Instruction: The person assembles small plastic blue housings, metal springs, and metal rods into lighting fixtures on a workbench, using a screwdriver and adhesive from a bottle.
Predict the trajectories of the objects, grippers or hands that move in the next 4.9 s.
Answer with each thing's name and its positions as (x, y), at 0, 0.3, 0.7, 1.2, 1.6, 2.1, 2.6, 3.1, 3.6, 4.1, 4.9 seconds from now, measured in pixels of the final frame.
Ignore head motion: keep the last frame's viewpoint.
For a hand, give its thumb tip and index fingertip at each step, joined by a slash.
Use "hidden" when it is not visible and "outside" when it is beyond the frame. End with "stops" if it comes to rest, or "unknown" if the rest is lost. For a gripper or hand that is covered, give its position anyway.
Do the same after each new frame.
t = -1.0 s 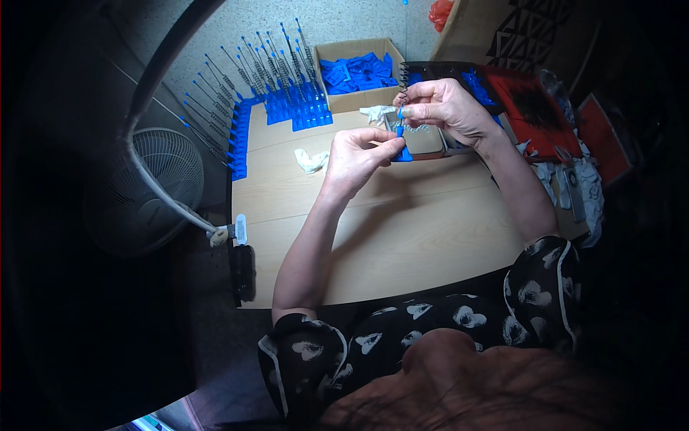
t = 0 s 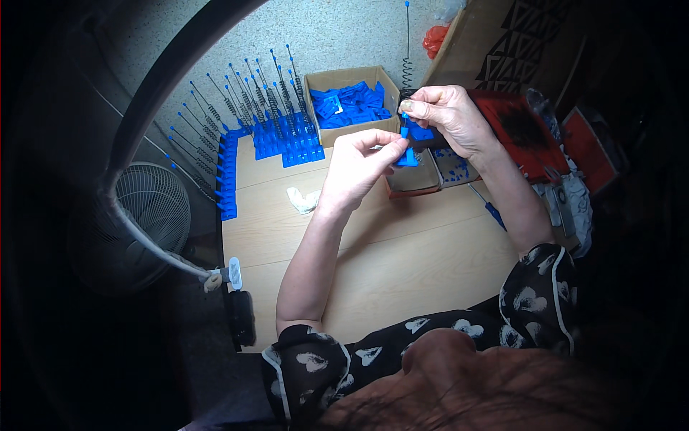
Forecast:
blue plastic housing: (407, 153) (400, 147) (392, 146) (393, 144) (396, 144) (399, 143) (396, 140) (400, 140) (404, 144) stops
blue-tipped metal rod with spring: (407, 71) (401, 61) (391, 53) (392, 50) (390, 47) (393, 45) (388, 40) (392, 39) (398, 40) (405, 40) (406, 37)
left hand: (406, 142)/(404, 145) (398, 137)/(397, 138) (390, 136)/(388, 134) (388, 133)/(386, 129) (390, 131)/(389, 128) (393, 131)/(394, 127) (390, 130)/(389, 124) (394, 130)/(395, 125) (398, 131)/(399, 126) (403, 130)/(403, 125) (405, 128)/(405, 123)
right hand: (407, 106)/(402, 114) (401, 99)/(395, 103) (397, 99)/(385, 99) (397, 97)/(385, 98) (397, 97)/(385, 95) (398, 98)/(387, 97) (396, 96)/(390, 102) (401, 97)/(393, 101) (406, 98)/(397, 102) (410, 98)/(401, 101) (413, 98)/(401, 95)

